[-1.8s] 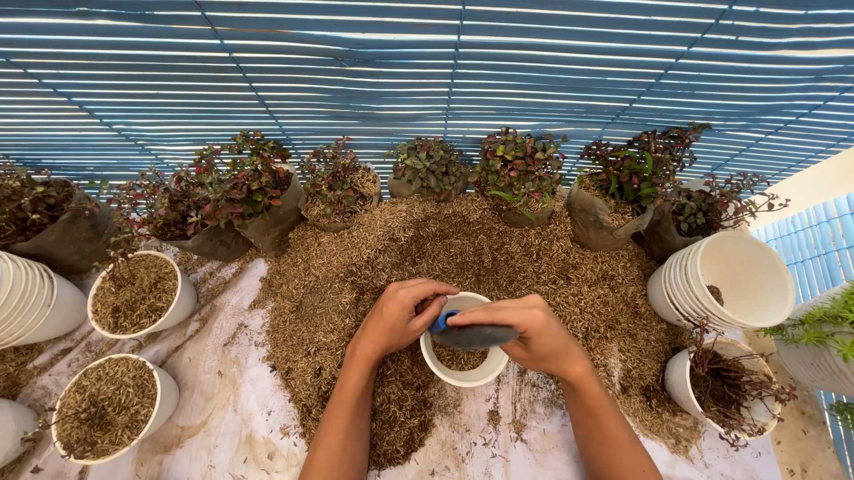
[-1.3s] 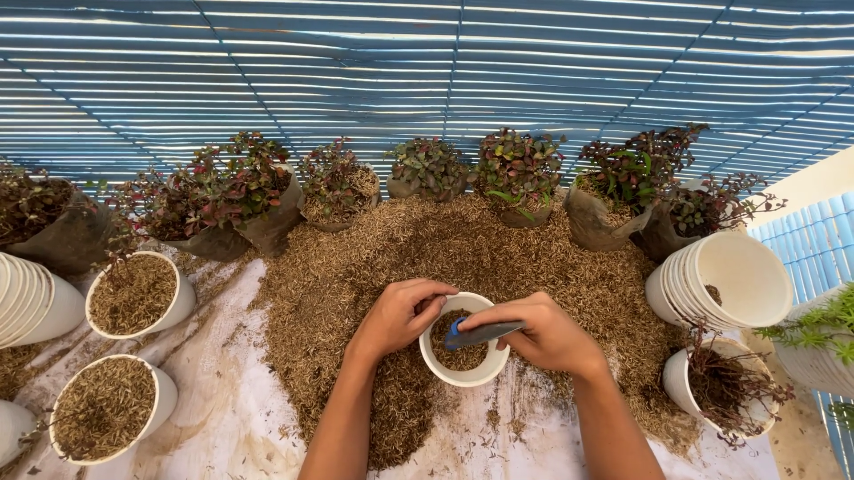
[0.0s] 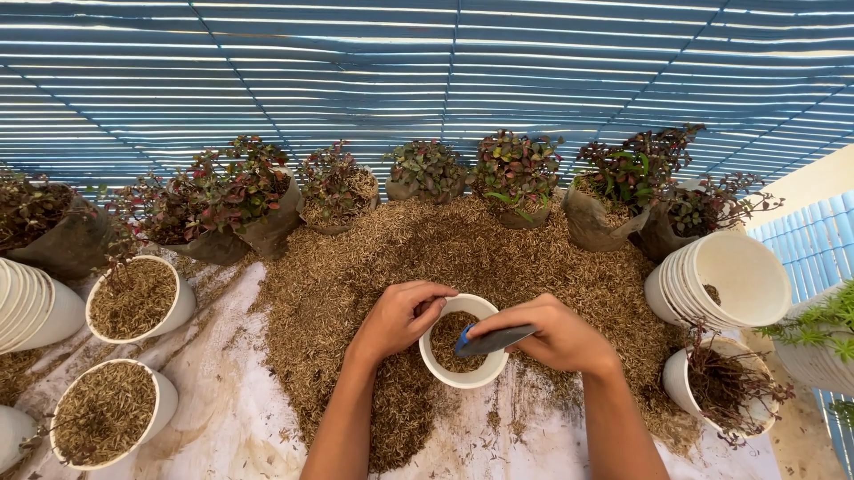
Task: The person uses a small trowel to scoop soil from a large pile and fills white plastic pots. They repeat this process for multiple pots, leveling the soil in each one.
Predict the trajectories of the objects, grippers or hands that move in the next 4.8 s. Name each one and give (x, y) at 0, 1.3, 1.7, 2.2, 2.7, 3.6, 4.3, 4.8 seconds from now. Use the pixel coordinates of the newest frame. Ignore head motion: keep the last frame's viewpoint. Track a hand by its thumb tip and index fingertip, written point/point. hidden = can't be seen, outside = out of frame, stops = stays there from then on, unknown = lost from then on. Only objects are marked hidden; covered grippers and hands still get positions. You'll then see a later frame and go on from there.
small trowel with blue handle: (478, 343) (489, 343) (494, 323) (476, 314) (460, 345) (470, 331) (593, 278) (568, 293)
right hand: (501, 334)/(465, 334) (511, 330)/(475, 335) (520, 317)/(487, 314) (502, 310)/(470, 305) (475, 335)/(449, 337) (484, 324)/(458, 317) (607, 295)/(604, 289) (577, 302)/(578, 297)

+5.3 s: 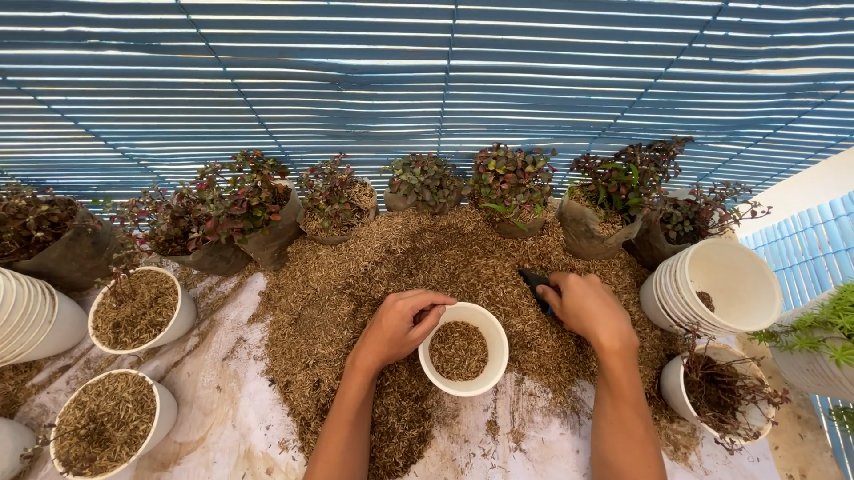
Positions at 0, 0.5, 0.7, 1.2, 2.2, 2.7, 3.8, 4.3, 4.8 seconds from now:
small trowel with blue handle: (544, 293) (569, 304) (548, 331) (500, 341) (461, 322) (469, 327) (501, 322) (495, 314) (492, 305)
right hand: (548, 298)/(551, 298) (579, 300)/(580, 317) (557, 324)/(566, 343) (518, 344)/(526, 338) (472, 320)/(456, 317) (476, 332)/(460, 326) (522, 322)/(496, 311) (519, 318)/(489, 307) (515, 313)/(489, 299)

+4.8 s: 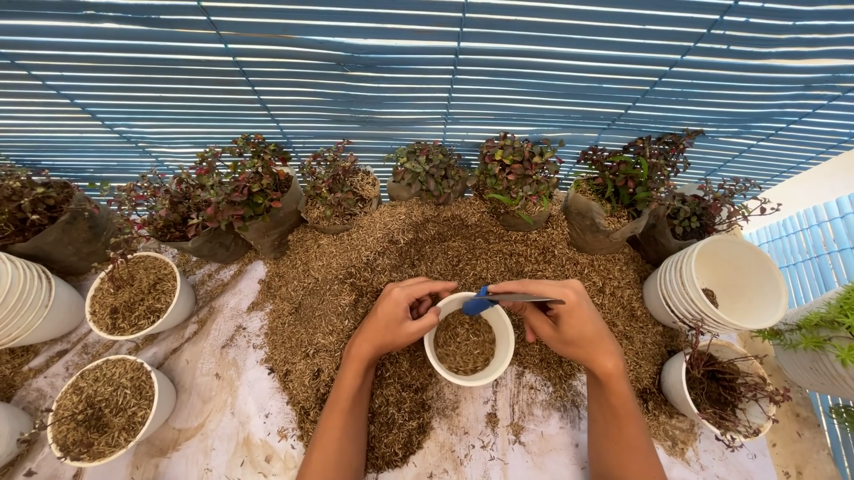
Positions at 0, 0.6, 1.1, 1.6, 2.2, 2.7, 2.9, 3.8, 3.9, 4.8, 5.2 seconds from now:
small trowel with blue handle: (494, 299) (493, 310) (498, 303) (490, 304) (463, 331) (481, 345) (489, 335) (474, 328) (481, 316) (497, 329) (497, 329)
right hand: (517, 307)/(491, 293) (520, 313)/(489, 301) (516, 309)/(490, 297) (515, 308)/(482, 296) (491, 325)/(456, 320) (495, 339)/(465, 342) (506, 329)/(479, 329) (498, 321)/(462, 314) (506, 318)/(470, 310) (523, 326)/(487, 327) (519, 325)/(481, 325)

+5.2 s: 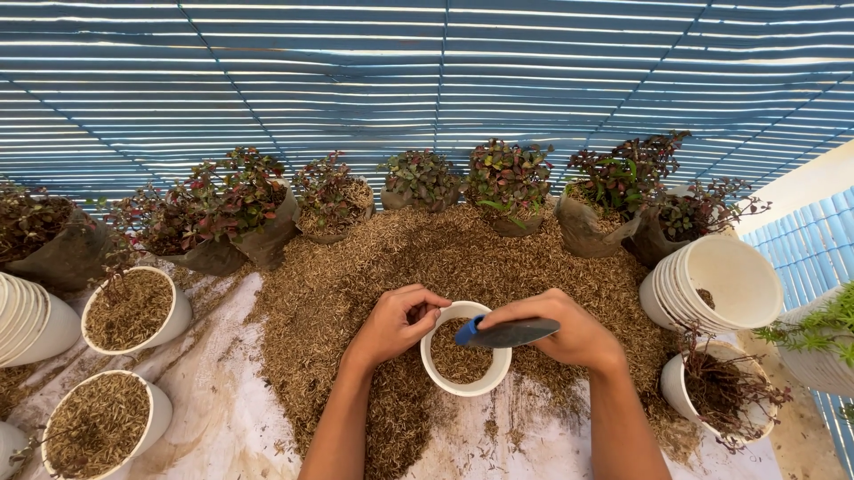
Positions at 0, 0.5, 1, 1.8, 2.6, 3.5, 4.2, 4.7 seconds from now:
small trowel with blue handle: (491, 333) (465, 358) (487, 355) (496, 329) (493, 312) (493, 312) (494, 310) (490, 318)
right hand: (513, 329)/(474, 329) (484, 347)/(451, 353) (501, 342)/(472, 348) (519, 322)/(487, 321) (518, 307)/(485, 305) (519, 309)/(484, 306) (523, 306)/(486, 297) (525, 311)/(486, 304)

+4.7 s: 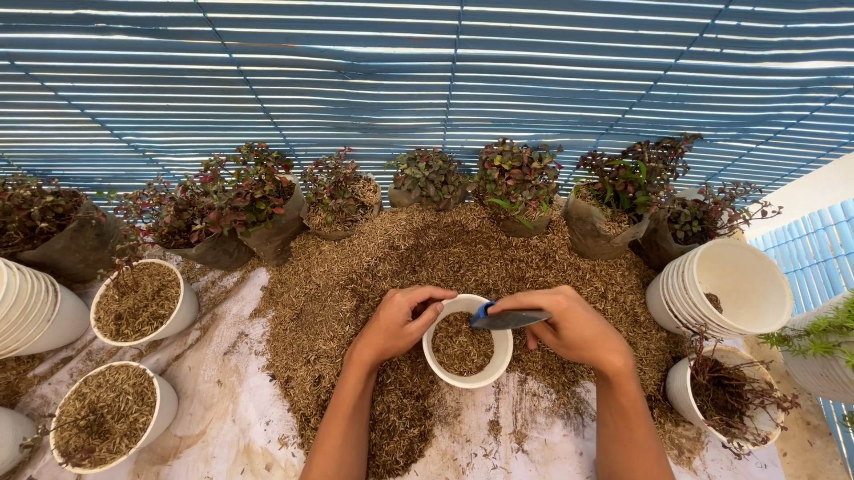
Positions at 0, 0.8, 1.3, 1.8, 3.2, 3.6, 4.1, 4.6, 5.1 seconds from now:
small trowel with blue handle: (494, 319) (481, 315) (475, 345) (493, 350) (587, 405) (538, 342) (571, 352) (538, 353) (493, 306)
left hand: (436, 312)/(457, 298) (443, 308)/(455, 284) stops
right hand: (529, 313)/(491, 305) (516, 315)/(479, 306) (497, 333)/(464, 331) (516, 338)/(481, 340) (578, 375)/(570, 365) (528, 309)/(530, 299) (559, 321)/(553, 303) (523, 334)/(517, 321) (510, 317)/(507, 308)

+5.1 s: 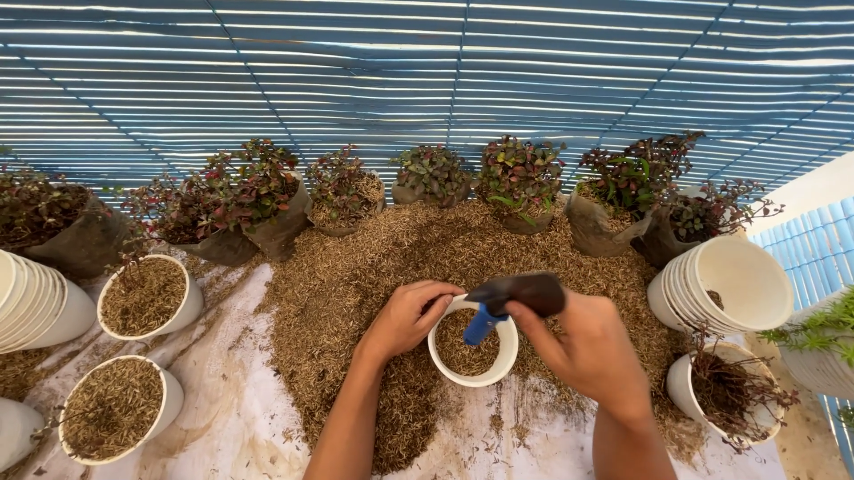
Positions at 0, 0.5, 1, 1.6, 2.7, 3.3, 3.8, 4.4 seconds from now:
small trowel with blue handle: (499, 303) (458, 342) (471, 350) (465, 346) (484, 350) (506, 318) (503, 319) (504, 309)
left hand: (450, 299)/(464, 295) (452, 299)/(466, 295) (451, 301)/(465, 297) (453, 302)/(465, 298) (444, 318)/(455, 308) stops
right hand: (516, 314)/(514, 305) (477, 331)/(453, 331) (485, 340)/(463, 343) (479, 333)/(455, 336) (492, 341)/(472, 345) (527, 308)/(501, 307) (536, 307)/(498, 306) (539, 303)/(505, 303)

